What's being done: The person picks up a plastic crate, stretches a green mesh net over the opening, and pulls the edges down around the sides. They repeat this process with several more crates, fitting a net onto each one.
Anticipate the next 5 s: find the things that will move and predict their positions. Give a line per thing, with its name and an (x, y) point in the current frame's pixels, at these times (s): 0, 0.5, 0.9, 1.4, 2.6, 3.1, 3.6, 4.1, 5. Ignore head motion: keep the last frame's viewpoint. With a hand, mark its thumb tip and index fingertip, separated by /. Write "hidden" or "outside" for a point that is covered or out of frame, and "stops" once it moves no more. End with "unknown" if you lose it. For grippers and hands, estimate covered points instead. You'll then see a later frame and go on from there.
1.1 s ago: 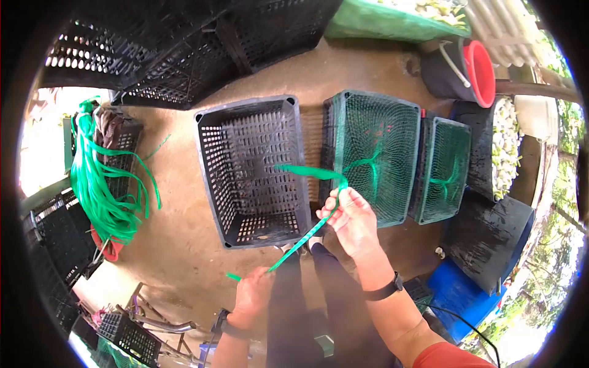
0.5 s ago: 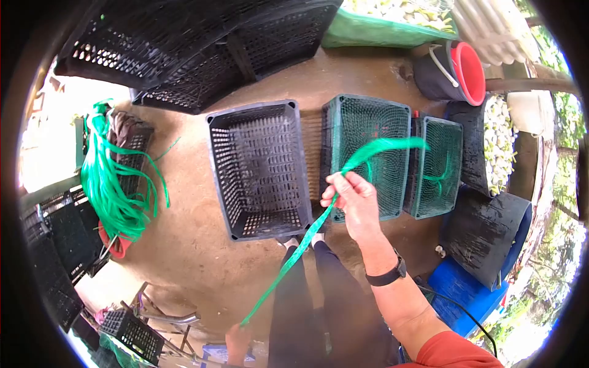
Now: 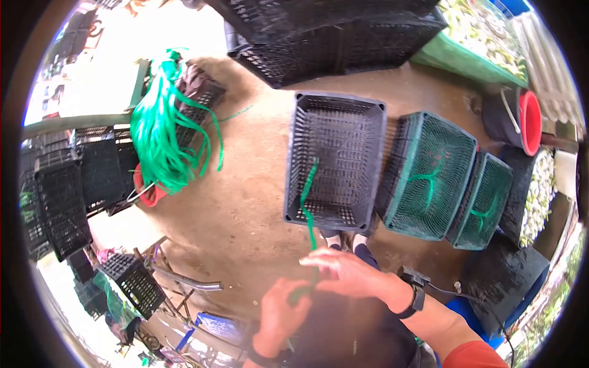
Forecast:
green mesh net: (311, 230) (325, 233) (317, 234) (333, 221) (382, 225) (370, 230) (343, 180) (338, 106) (337, 142)
left hand: (301, 297)/(305, 285) (333, 271)/(328, 253) (269, 241)/(268, 242) (234, 212)/(234, 212) (368, 208)/(357, 194) (354, 233)/(354, 228) (242, 184)/(244, 183) (278, 90)/(280, 91) (279, 166)/(281, 168)
right hand: (321, 282)/(310, 258) (334, 258)/(329, 255) (362, 239)/(367, 240) (415, 229)/(417, 225) (400, 230)/(398, 235) (397, 222)/(401, 216) (447, 158)/(440, 160) (399, 98)/(394, 98) (399, 149)/(390, 152)

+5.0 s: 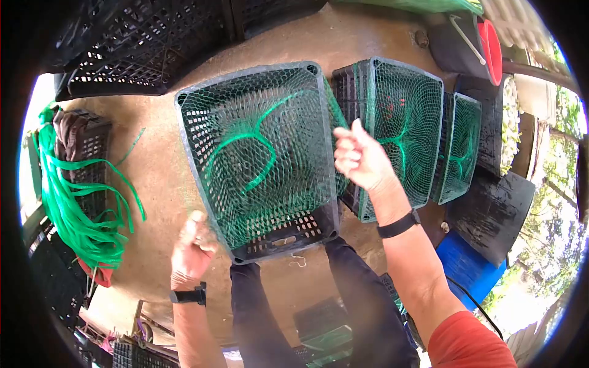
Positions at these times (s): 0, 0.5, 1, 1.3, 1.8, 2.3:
green mesh net: (258, 143) (288, 163) (301, 165) (294, 169) (273, 170) (273, 166)
left hand: (188, 223)/(193, 222) (208, 246)/(213, 237) (229, 234)/(230, 234) (225, 240)/(227, 243) (216, 245)/(220, 249) (220, 266)/(218, 258)
right hand: (355, 125)/(343, 134) (369, 213)/(364, 219) (351, 236)/(350, 246) (335, 224)/(333, 227) (330, 217)/(330, 219) (343, 219)/(338, 218)

